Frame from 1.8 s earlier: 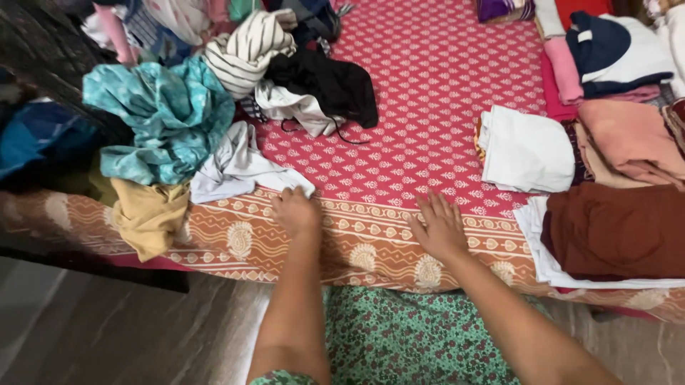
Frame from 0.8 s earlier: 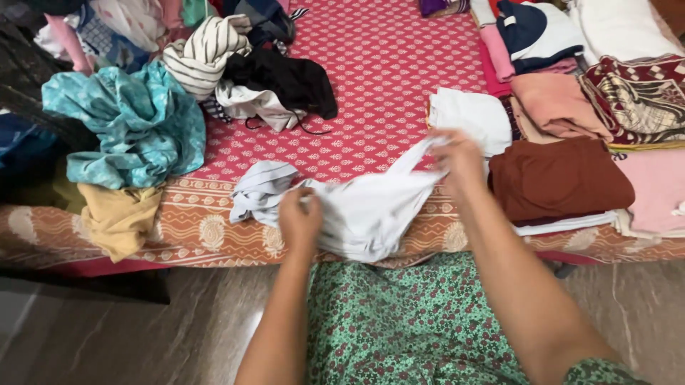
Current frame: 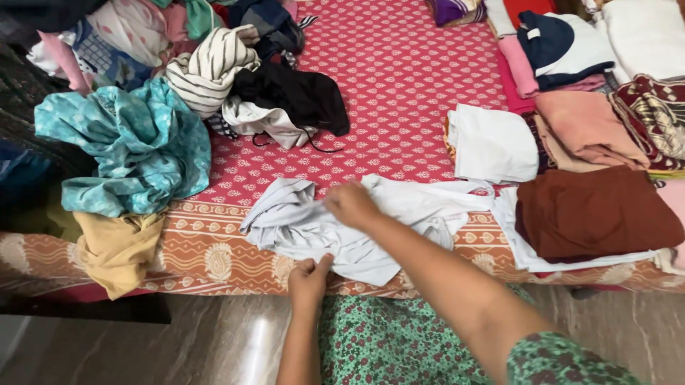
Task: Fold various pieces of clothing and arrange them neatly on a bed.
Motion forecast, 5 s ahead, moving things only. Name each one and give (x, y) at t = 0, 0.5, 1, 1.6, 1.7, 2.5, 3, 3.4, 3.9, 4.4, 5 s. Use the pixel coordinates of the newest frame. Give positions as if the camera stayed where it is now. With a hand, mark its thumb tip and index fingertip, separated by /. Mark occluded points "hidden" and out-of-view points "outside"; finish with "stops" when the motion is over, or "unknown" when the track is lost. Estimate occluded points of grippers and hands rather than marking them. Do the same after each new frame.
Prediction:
white tank top: (348, 233) (387, 173) (464, 200) (438, 192) (436, 192) (423, 199) (413, 248) (406, 252) (453, 214) (430, 157) (410, 235)
left hand: (329, 259)/(320, 279) (294, 227)/(296, 194) (247, 181)/(248, 168) (247, 190)/(261, 179) (242, 178)/(252, 156) (168, 159)/(164, 167) (399, 172)/(394, 188) (387, 168)/(394, 179) (354, 169)/(345, 157) (347, 194)/(346, 181) (349, 251)/(351, 251)
right hand: (330, 206)/(329, 202) (517, 24)/(503, 27) (680, 64)/(681, 54) (617, 118)/(614, 87) (626, 113)/(626, 80) outside (416, 171)/(416, 175) (414, 188)/(417, 177) (514, 120)/(520, 113) (504, 181)/(499, 168) (466, 253)/(462, 250)

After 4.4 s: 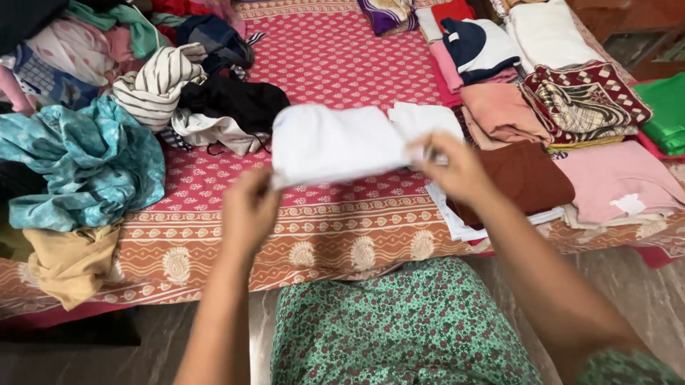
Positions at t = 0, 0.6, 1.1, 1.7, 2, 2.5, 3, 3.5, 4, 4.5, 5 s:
white tank top: (340, 144) (346, 220) (345, 212) (350, 206) (349, 207) (336, 184) (340, 195) (348, 197) (399, 192) (664, 181) (661, 165)
folded brown and maroon clothes: (516, 182) (516, 182) (516, 182) (516, 182) (516, 182) (516, 182) (516, 182) (516, 182) (516, 182) (480, 174) (460, 146)
left hand: (278, 187)/(276, 176) (297, 246)/(300, 246) (290, 196)/(284, 194) (323, 212)/(318, 203) (312, 227)/(305, 218) (319, 197)/(312, 186) (333, 206)/(311, 188) (321, 204)/(279, 198) (357, 179)/(357, 176) (500, 220)/(501, 165) (466, 163)/(449, 149)
right hand: (417, 162)/(411, 151) (405, 234)/(401, 232) (395, 212)/(394, 212) (396, 213)/(396, 212) (393, 214)/(393, 209) (352, 187)/(347, 173) (351, 195)/(368, 171) (376, 201)/(397, 182) (432, 181)/(416, 172) outside/(678, 159) (682, 174)/(673, 140)

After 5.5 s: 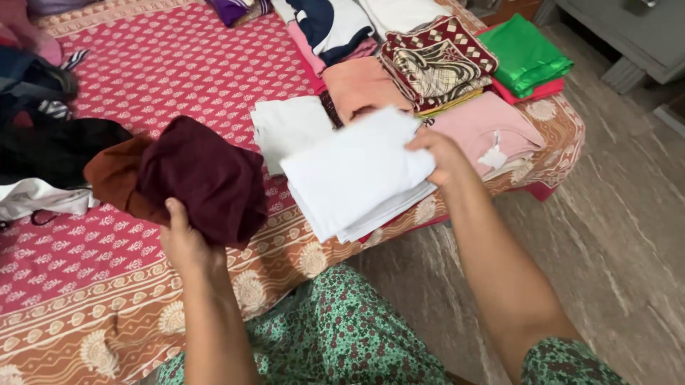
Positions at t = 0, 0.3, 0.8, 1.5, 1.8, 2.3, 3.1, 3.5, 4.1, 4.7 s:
white tank top: (359, 169) (354, 186) (339, 152) (356, 188) (360, 190) (385, 208) stops
folded brown and maroon clothes: (187, 180) (192, 190) (201, 189) (222, 180) (277, 122) (363, 161) (373, 168) stops
black shorts with red stripes: (56, 150) (56, 150) (56, 150) (56, 150) (56, 150) (56, 150) (56, 150) (56, 150) (54, 163) (156, 252)
left hand: (170, 198)/(168, 182) (177, 209)/(173, 194) (185, 207)/(184, 191) (213, 195)/(204, 178) (298, 156)/(267, 146) (382, 189)/(379, 162) (386, 210)/(361, 163) (224, 204)/(202, 180) (126, 159)/(123, 149) (235, 313)/(236, 297)
right hand: (409, 146)/(394, 127) (387, 162)/(384, 142) (372, 129)/(369, 97) (397, 154)/(404, 130) (369, 172)/(371, 150) (430, 137)/(409, 134) (358, 163)/(375, 128) (370, 169)/(391, 128) (304, 164)/(305, 150) (243, 244)/(227, 207)

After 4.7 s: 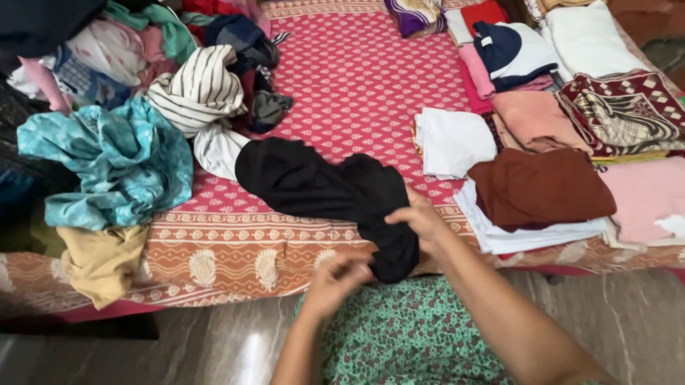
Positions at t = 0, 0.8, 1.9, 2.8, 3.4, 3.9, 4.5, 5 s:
black shorts with red stripes: (337, 198) (362, 256) (329, 81) (332, 198) (348, 198) (362, 216) (371, 233) (367, 242)
left hand: (367, 273)/(369, 261) (359, 239)/(372, 211) (158, 128)/(103, 85) (280, 275)/(264, 263) (290, 273)/(279, 256) (337, 292)/(330, 254) (297, 232)/(299, 227) (349, 241)/(305, 225)
right hand: (391, 219)/(382, 185) (380, 241)/(379, 233) unknown

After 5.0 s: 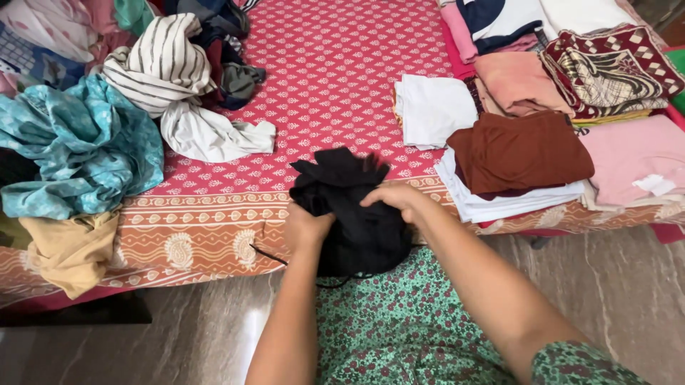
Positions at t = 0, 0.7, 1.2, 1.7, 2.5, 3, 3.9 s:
black shorts with red stripes: (351, 214) (395, 282) (338, 142) (306, 103) (328, 124) (289, 101) (319, 192)
left hand: (333, 214)/(287, 200) (369, 327)/(361, 296) (228, 212)/(223, 186) (171, 159)/(151, 138) (202, 195)/(146, 159) (159, 150)/(112, 98) (384, 228)/(379, 212)
right hand: (368, 203)/(376, 189) (460, 253)/(422, 246) (493, 121)/(496, 96) (523, 100)/(499, 69) (541, 85)/(559, 56) (479, 42)/(487, 1) (415, 266)/(415, 219)

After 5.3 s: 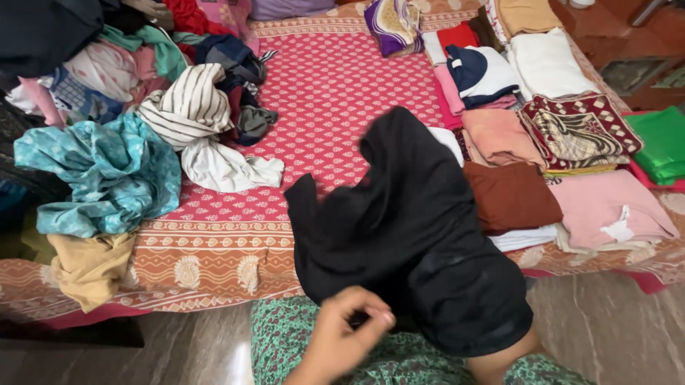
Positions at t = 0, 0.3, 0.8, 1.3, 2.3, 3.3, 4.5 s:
black shorts with red stripes: (412, 235) (427, 242) (412, 250) (389, 228) (372, 244) (354, 235) (320, 159)
left hand: (393, 323)/(386, 318) (355, 272)/(350, 267) (329, 150)/(322, 141) (291, 166)/(282, 162) (356, 308)/(352, 289) (261, 207)/(269, 209) (78, 131)/(17, 88)
right hand: (396, 300)/(392, 285) (402, 309)/(398, 292) (386, 262)/(381, 243) (395, 232)/(387, 204) (473, 276)/(473, 282) (390, 274)/(388, 261) (621, 51)/(626, 43)

